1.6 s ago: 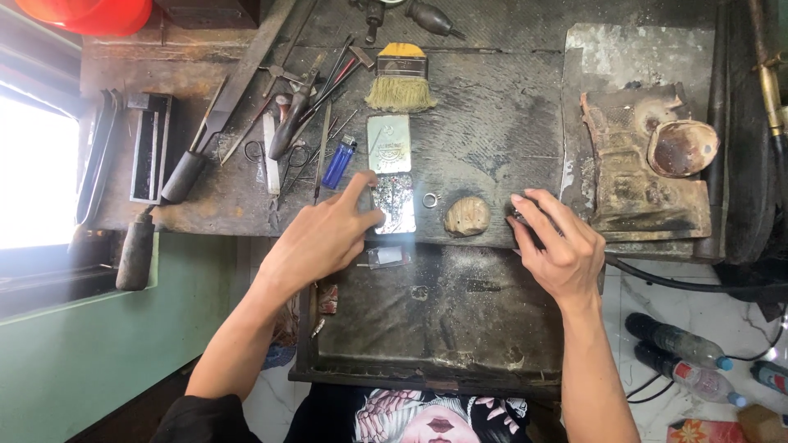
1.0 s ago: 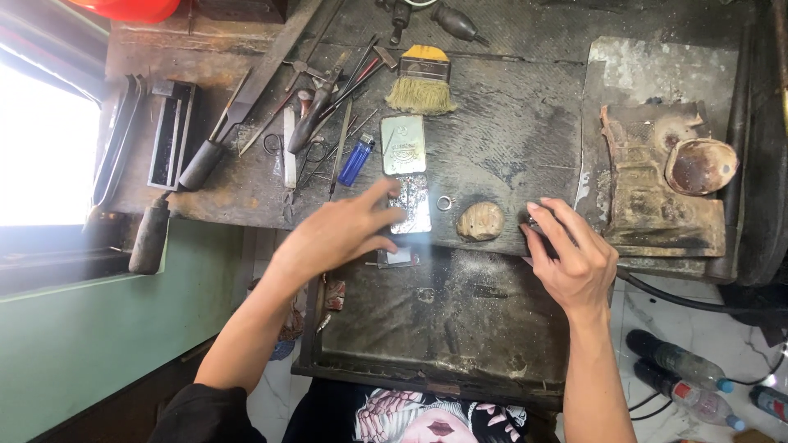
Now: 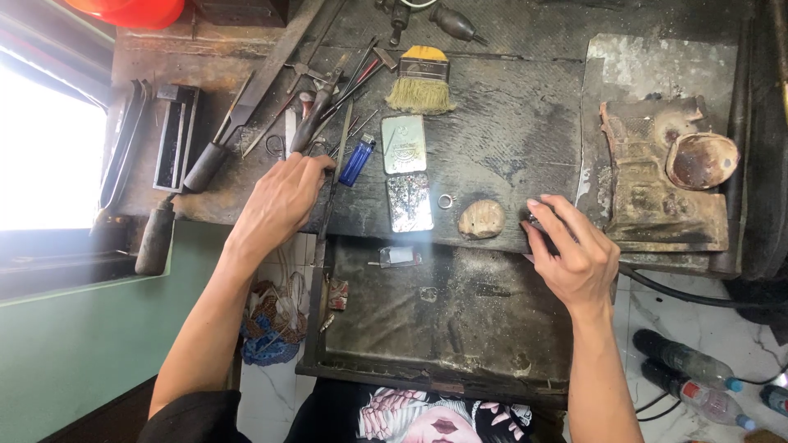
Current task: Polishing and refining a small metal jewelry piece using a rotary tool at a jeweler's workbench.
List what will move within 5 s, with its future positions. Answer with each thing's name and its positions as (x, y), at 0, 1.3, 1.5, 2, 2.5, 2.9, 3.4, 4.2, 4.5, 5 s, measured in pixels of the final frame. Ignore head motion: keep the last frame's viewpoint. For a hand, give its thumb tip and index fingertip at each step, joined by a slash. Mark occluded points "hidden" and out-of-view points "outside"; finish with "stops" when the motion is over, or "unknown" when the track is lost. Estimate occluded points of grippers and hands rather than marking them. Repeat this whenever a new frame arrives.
T-shaped metal chuck key: hidden hidden hidden hidden hidden hidden hidden (536, 241) (523, 268) (522, 258)
left hand: (319, 176)/(328, 163) (478, 225)/(479, 224) (476, 223)/(477, 222) (478, 221)/(478, 218) (495, 235)/(495, 227) (498, 238)/(498, 222) (509, 250)/(511, 230) (509, 260)/(506, 241) stops
right hand: (527, 219)/(528, 204) (513, 248)/(519, 219) (512, 246)/(515, 221) (509, 243)/(511, 221) (509, 246)/(511, 226) (520, 240)/(517, 234) (545, 260)/(545, 252) (547, 288)/(530, 248) (547, 293)/(528, 245) (542, 277)/(529, 238)

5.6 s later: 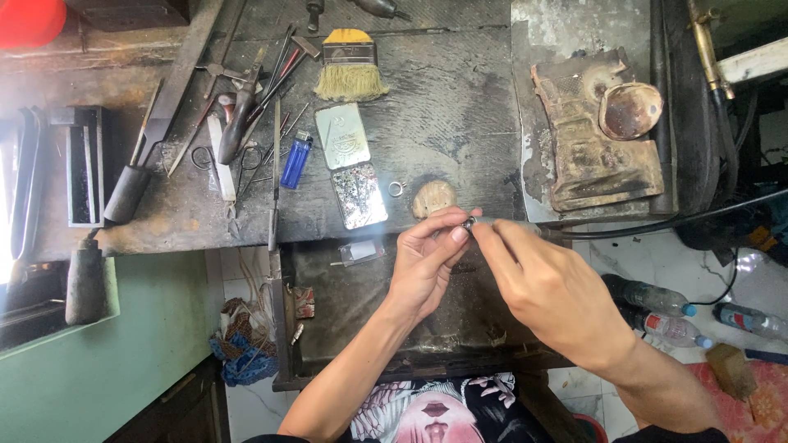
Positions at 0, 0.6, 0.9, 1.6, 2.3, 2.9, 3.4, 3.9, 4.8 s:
silver rotary tool handpiece: (499, 225) (502, 227) (510, 231) (479, 225) (472, 227) (494, 226) (481, 227) (495, 226) (518, 228)
T-shaped metal chuck key: (477, 242) (478, 247) (479, 252) hidden hidden (482, 216) hidden hidden (494, 234)
left hand: (461, 238)/(461, 218) (465, 238)/(466, 223) (472, 247)/(465, 219) (464, 244)/(462, 225) (463, 244)/(453, 233) (466, 241)/(456, 237) (467, 238)/(459, 237) (472, 232)/(470, 226) (481, 236)/(474, 236)
right hand: (500, 261)/(479, 220) (504, 271)/(484, 231) (496, 264)/(491, 233) (500, 261)/(483, 225) (504, 246)/(485, 216) (512, 263)/(480, 220) (509, 240)/(489, 215) (501, 233)/(494, 228) (497, 245)/(502, 240)

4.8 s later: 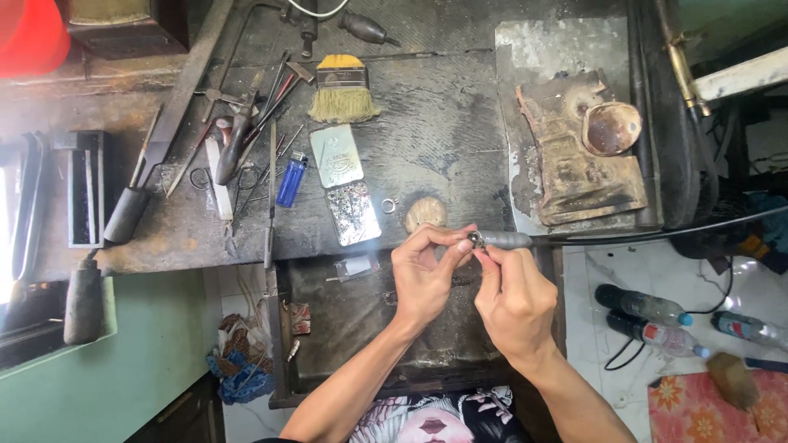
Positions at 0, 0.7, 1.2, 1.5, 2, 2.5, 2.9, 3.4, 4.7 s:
silver rotary tool handpiece: (505, 240) (519, 243) (522, 243) (526, 245) (517, 244) (465, 237) (457, 233) (473, 234) (477, 241)
T-shaped metal chuck key: (481, 246) (501, 246) (501, 252) (504, 250) (490, 251) (485, 247) (480, 244) (474, 240) hidden
left hand: (469, 248)/(462, 248) (482, 251)/(476, 250) (482, 249)/(476, 243) (487, 254)/(485, 251) (476, 250)/(470, 245) (448, 234)/(446, 232) (449, 237)/(447, 224) (469, 249)/(461, 222) (471, 247)/(467, 245)
right hand: (485, 257)/(489, 252) (511, 256)/(521, 248) (508, 262)/(510, 247) (512, 263)/(513, 253) (488, 266)/(502, 256) (502, 259)/(470, 234) (478, 251)/(469, 239) (493, 240)/(485, 236) (495, 245)/(484, 245)

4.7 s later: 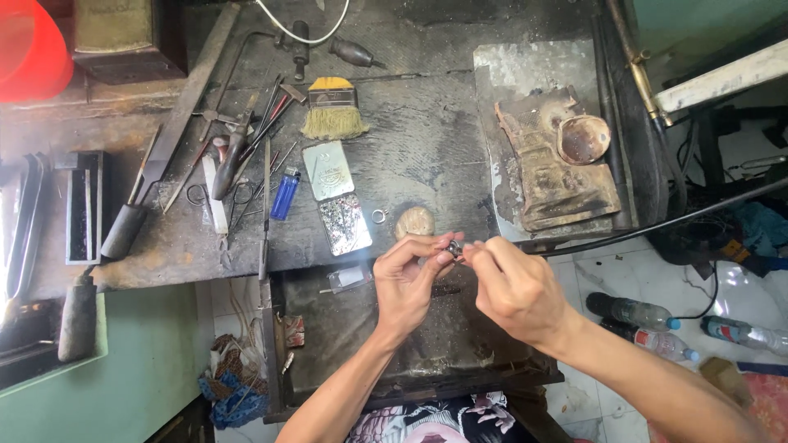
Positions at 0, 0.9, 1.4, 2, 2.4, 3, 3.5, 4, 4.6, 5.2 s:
small hinged metal tin: (336, 198) (336, 198) (336, 198) (336, 198) (336, 198) (339, 200) (337, 199) (331, 199) (331, 220) (342, 217)
silver rotary tool handpiece: (461, 249) (455, 248) (461, 254) (469, 288) (508, 247) (502, 245) stops
T-shaped metal chuck key: hidden hidden (463, 191) (441, 167) stops
left hand: (455, 255)/(452, 253) (446, 251)/(443, 249) (425, 250)/(420, 250) (413, 302)/(397, 267) (305, 170)/(293, 150) (299, 180)/(304, 155) (313, 163)/(322, 152) (295, 149)/(294, 140) (301, 225)/(312, 229) (355, 250)/(361, 210)
right hand: (477, 251)/(467, 252) (471, 248)/(459, 252) (470, 202)/(466, 181) (478, 285)/(474, 267) (528, 245)/(525, 235) (520, 245)/(519, 235) stops

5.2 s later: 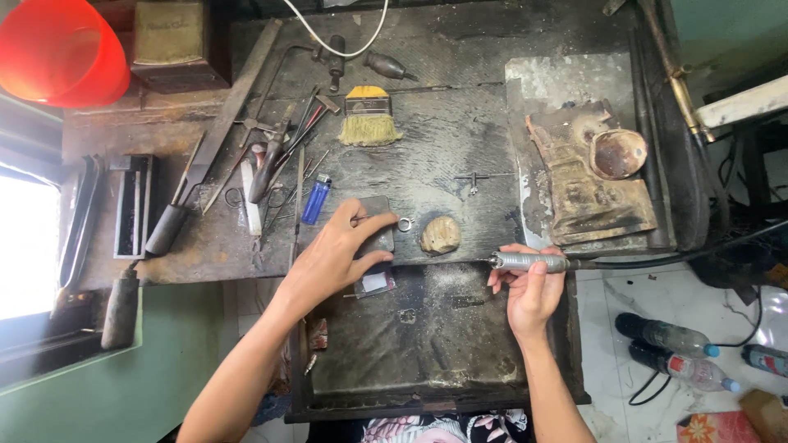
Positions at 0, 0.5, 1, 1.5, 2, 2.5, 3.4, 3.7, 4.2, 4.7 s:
small hinged metal tin: (376, 224) (371, 219) (366, 219) (370, 211) (372, 223) (394, 154) (434, 30) stops
left hand: (387, 258)/(394, 218) (387, 252)/(391, 229) (385, 250)/(391, 229) (389, 247)/(393, 223) (377, 262)/(376, 172) (471, 91)/(460, 42) (389, 184)/(391, 184) (373, 221)/(384, 218) (372, 165)/(383, 135) (393, 192)/(396, 178)

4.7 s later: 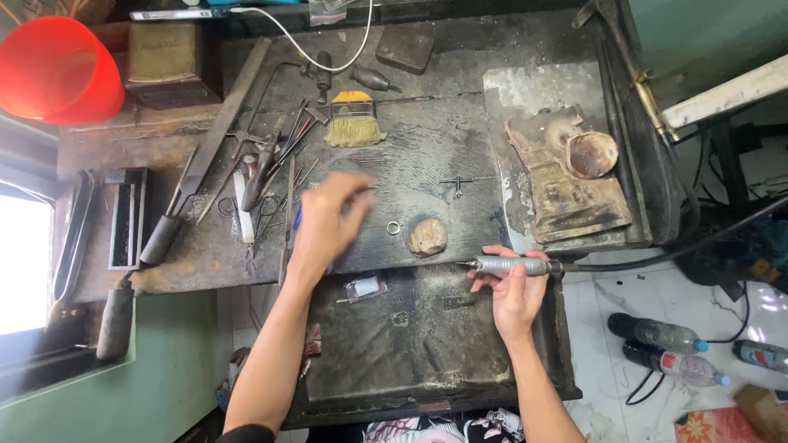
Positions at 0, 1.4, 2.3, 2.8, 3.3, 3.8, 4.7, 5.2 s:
silver rotary tool handpiece: (511, 266) (493, 226) (488, 230) stops
small silver ring: (394, 228) (430, 226) stops
left hand: (373, 199)/(375, 186) (422, 221)/(432, 213) (420, 223)/(432, 219) stops
right hand: (525, 264)/(529, 252) (488, 221)/(512, 218) (469, 229)/(498, 223) (465, 229)/(495, 222) stops

